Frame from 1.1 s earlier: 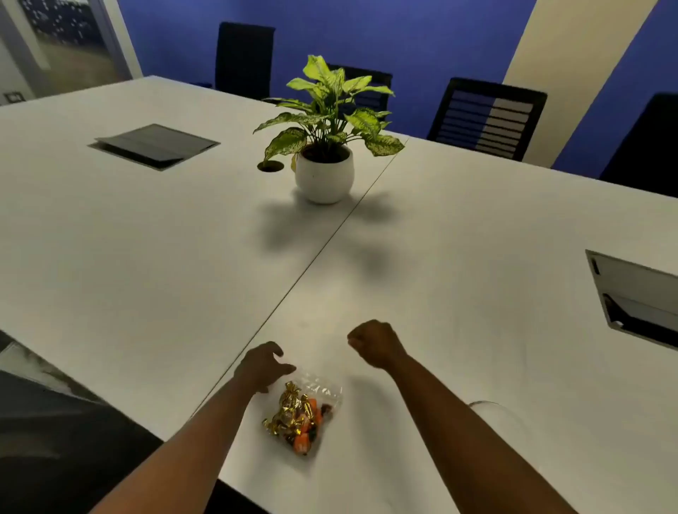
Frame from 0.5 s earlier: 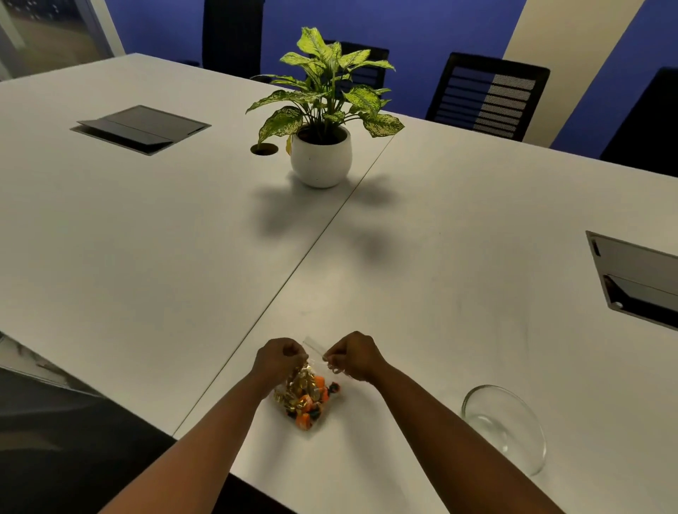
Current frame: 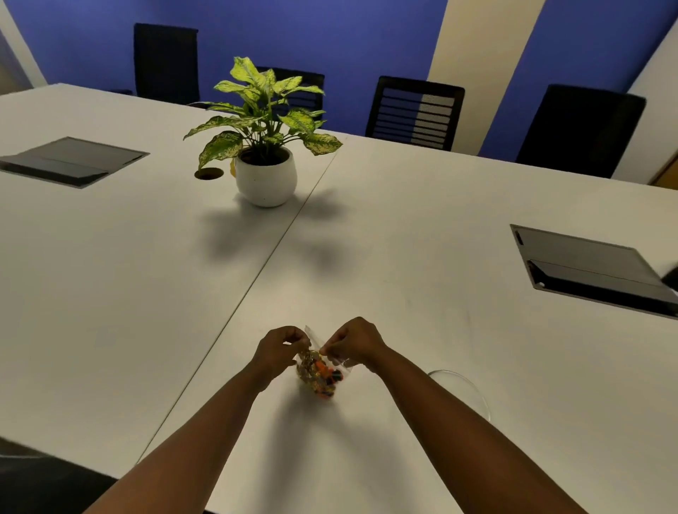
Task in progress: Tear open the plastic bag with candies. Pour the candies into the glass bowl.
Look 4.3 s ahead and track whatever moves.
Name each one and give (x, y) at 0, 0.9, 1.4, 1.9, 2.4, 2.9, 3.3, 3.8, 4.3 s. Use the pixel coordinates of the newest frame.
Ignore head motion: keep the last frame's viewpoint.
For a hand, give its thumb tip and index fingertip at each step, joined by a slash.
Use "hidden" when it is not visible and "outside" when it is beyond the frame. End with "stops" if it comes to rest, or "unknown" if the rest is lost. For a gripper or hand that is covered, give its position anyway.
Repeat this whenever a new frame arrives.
clear plastic bag: (321, 368) (409, 341) (447, 343) (454, 343) (446, 336) (449, 337) (456, 336) (483, 350) (475, 382)
gold and orange wrapped candies: (320, 374) (407, 347) (445, 351) (452, 351) (444, 346) (446, 347) (450, 344) (486, 352) (473, 386)
left hand: (305, 343)/(308, 345) (398, 301)/(395, 305) (444, 305)/(450, 331) (446, 310)/(453, 335) (440, 312)/(444, 330) (446, 316)/(443, 328) (448, 312)/(448, 320) (469, 327)/(463, 332) (442, 377)/(457, 364)
right hand: (319, 352)/(325, 353) (406, 322)/(409, 320) (433, 325)/(445, 322) (444, 319)/(454, 321) (451, 313)/(452, 330) (466, 317)/(477, 331) (483, 306)/(475, 327) (494, 335)/(479, 339) (475, 373)/(474, 357)

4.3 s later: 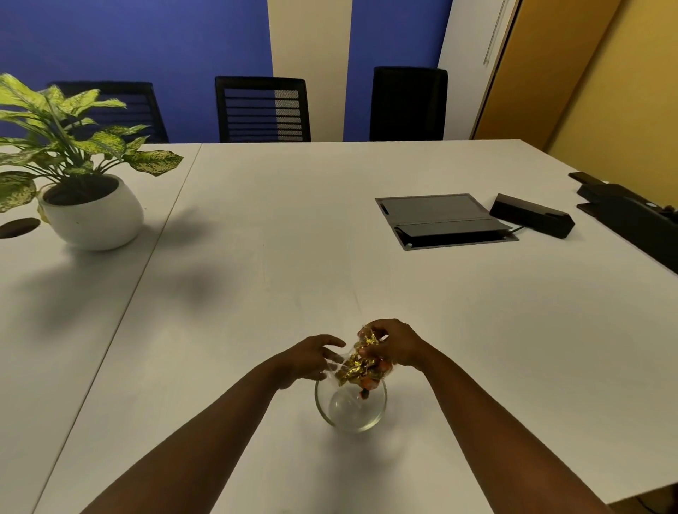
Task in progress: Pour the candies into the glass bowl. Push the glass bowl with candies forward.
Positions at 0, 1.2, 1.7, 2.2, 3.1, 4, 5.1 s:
clear plastic bag: (363, 360) (358, 359) (342, 330) (275, 364) (279, 404) (279, 404) hidden
glass bowl: (351, 399) (351, 399) (351, 399) (349, 395) (349, 382) (331, 264) (302, 226)
gold and orange wrapped candies: (363, 365) (346, 399) (349, 400) (347, 399) (346, 384) (331, 261) (302, 224)
left hand: (332, 369)/(345, 350) (347, 361)/(351, 353) (329, 336)/(338, 340) (269, 369)/(273, 373) (271, 348)/(264, 343) (312, 261)/(323, 268) (285, 226)/(290, 234)
right hand: (361, 353)/(359, 336) (346, 335)/(342, 330) (347, 293)/(349, 286) (356, 366)/(358, 369) (367, 371)/(360, 372) (350, 269)/(345, 264) (321, 230)/(318, 226)

